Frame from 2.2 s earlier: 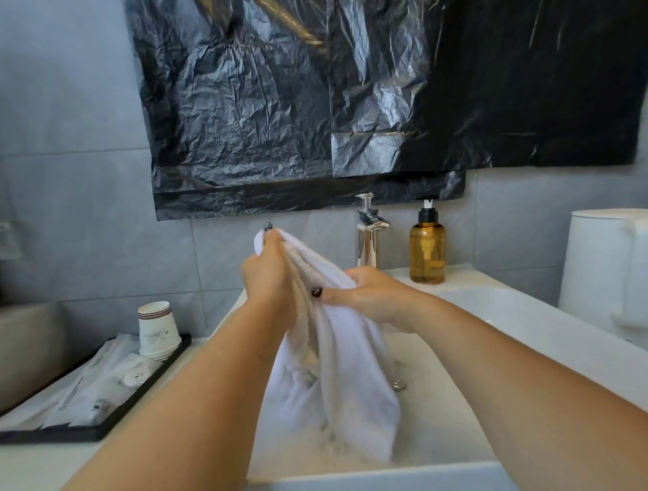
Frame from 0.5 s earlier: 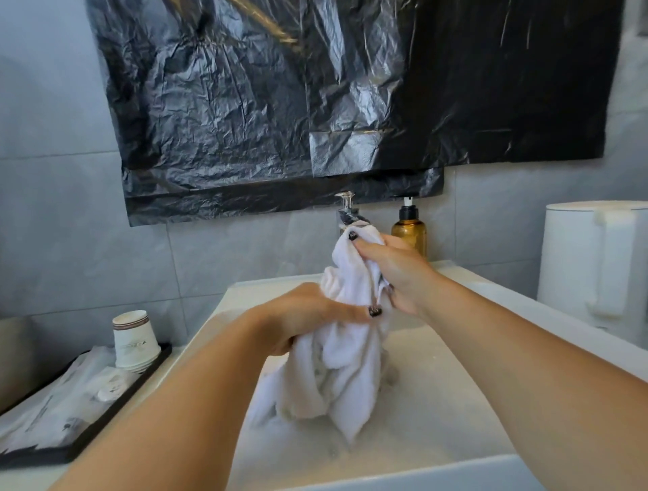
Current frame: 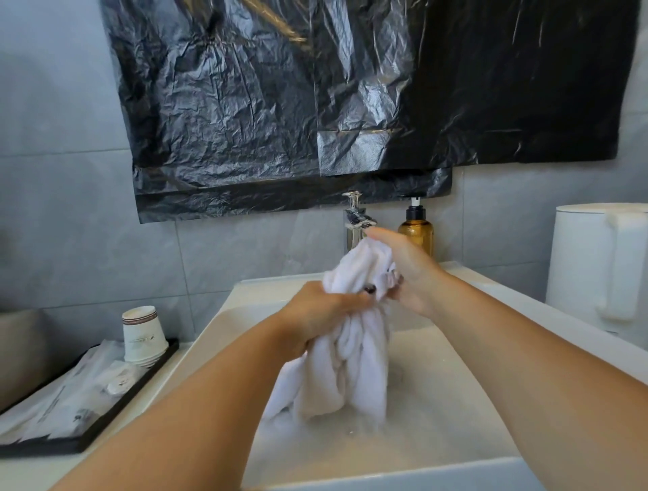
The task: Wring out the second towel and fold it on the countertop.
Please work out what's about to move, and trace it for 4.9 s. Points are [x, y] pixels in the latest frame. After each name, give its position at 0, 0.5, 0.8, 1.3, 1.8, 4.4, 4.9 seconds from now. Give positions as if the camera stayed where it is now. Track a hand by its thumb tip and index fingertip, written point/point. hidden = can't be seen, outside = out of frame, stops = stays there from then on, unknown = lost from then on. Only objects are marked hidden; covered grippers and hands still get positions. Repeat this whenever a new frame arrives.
white towel with orange lettering: [346, 339] [353, 316] [384, 306] [340, 326] [319, 330] [326, 305] [320, 301]
left hand: [373, 301]/[362, 302] [371, 281]/[365, 267] [411, 382]/[411, 355] [334, 296]/[317, 278] [337, 268]/[315, 244] [337, 257]/[347, 244] unknown
right hand: [355, 233]/[360, 254] [356, 250]/[360, 246] [398, 231]/[401, 225] [384, 336]/[402, 338] [341, 315]/[339, 273] [309, 333]/[303, 320] [297, 335]/[303, 325]

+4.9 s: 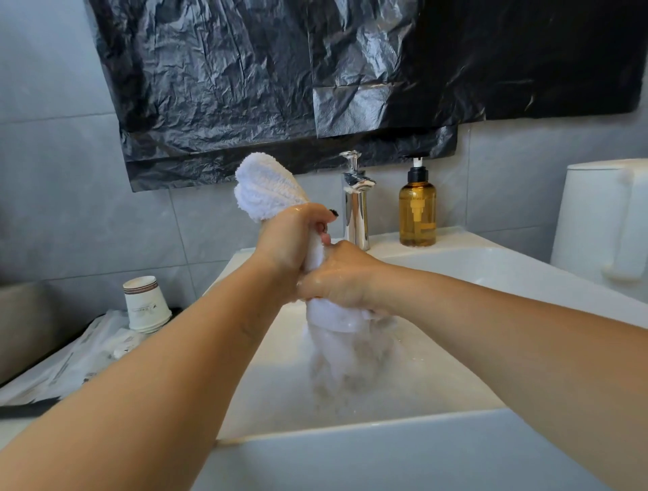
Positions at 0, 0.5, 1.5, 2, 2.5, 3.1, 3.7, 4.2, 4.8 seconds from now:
white towel with orange lettering: [316, 263] [318, 266] [311, 264] [353, 232] [312, 243] [301, 241] [289, 234] [282, 225] [318, 282]
right hand: [292, 297]/[299, 288] [302, 301]/[292, 292] [289, 307]/[287, 279] [349, 263]/[356, 251] [295, 306]/[286, 270] [284, 292]/[289, 278] [317, 275]/[316, 275] [335, 291]/[330, 279] [369, 279]/[354, 267]

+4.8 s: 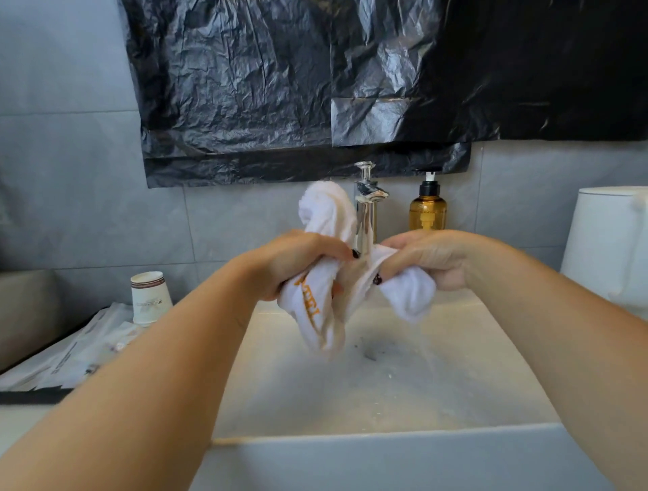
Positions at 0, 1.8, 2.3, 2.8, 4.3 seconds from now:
white towel with orange lettering: [326, 289] [368, 317] [340, 285] [346, 355] [397, 344]
left hand: [355, 259]/[346, 266] [390, 297]/[388, 299] [355, 253]/[347, 251] [305, 314]/[300, 328] [356, 337]/[363, 325]
right hand: [377, 288]/[362, 276] [383, 251]/[385, 255] [392, 253]/[401, 259] [443, 289]/[450, 282] [400, 298]/[406, 279]

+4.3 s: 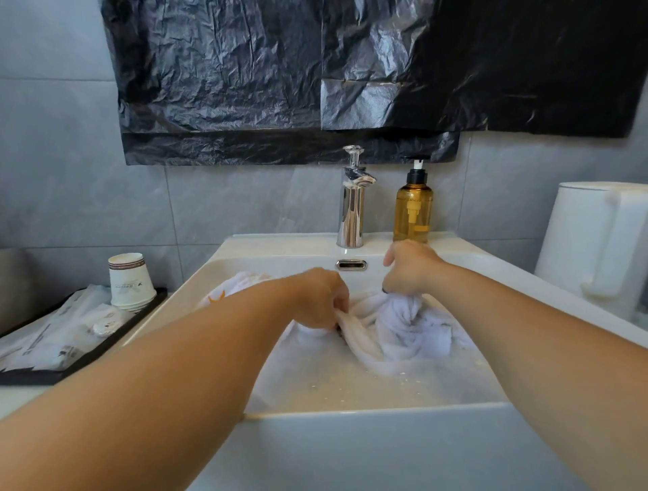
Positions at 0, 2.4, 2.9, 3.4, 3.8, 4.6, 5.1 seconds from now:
white towel with orange lettering: [380, 329] [357, 284] [371, 185] [401, 187] [388, 138] [398, 129] [369, 159]
right hand: [384, 284]/[390, 266] [443, 184]/[444, 179] [490, 171]/[503, 177] [545, 149]/[545, 163] [544, 55]/[544, 82] [548, 57]/[558, 53] [528, 175]/[582, 124]

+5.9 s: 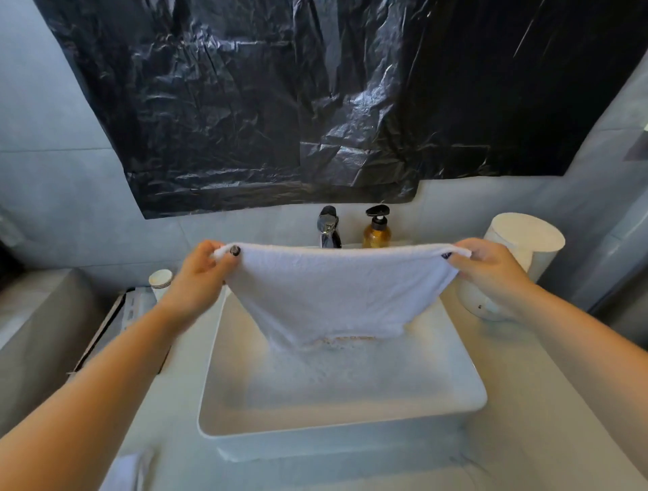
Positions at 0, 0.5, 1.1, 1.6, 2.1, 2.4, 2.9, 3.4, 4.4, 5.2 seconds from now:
white towel with orange lettering: [339, 292] [338, 365] [338, 357] [336, 345] [335, 344] [339, 353] [338, 347] [331, 337] [330, 349] [332, 338]
left hand: [240, 248]/[236, 256] [257, 327]/[254, 338] [332, 369]/[322, 338] [327, 353]/[324, 322] [298, 378]/[319, 335] [306, 361]/[310, 346] [293, 327]/[282, 334] [329, 347]/[317, 323] [298, 351]/[295, 337] [274, 303]/[266, 299]
right hand: [453, 260]/[445, 260] [422, 341]/[419, 345] [350, 364]/[353, 331] [348, 349]/[352, 331] [377, 373]/[355, 337] [379, 356]/[369, 346] [371, 310]/[368, 308] [338, 354]/[340, 323] [364, 361]/[364, 331] [395, 272]/[394, 284]

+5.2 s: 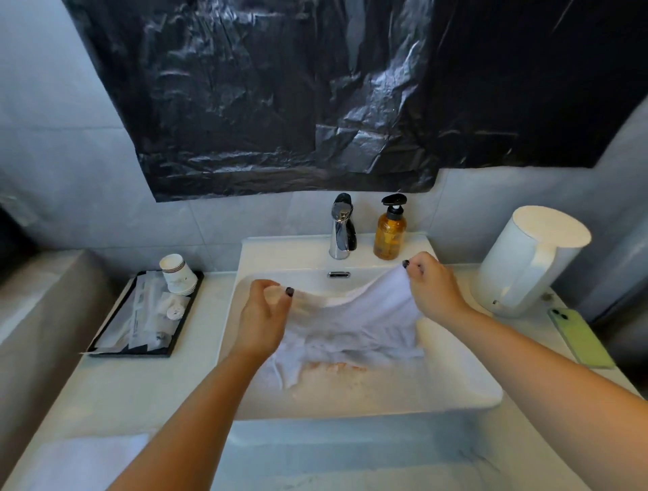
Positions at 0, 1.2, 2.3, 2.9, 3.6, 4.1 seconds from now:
white towel with orange lettering: [344, 329] [343, 343] [344, 262] [359, 174] [354, 101] [366, 97]
left hand: [287, 291]/[278, 288] [335, 309]/[353, 290] [311, 133]/[333, 127] outside outside outside
right hand: [411, 264]/[410, 276] [342, 277]/[344, 278] [379, 146]/[418, 173] outside outside outside

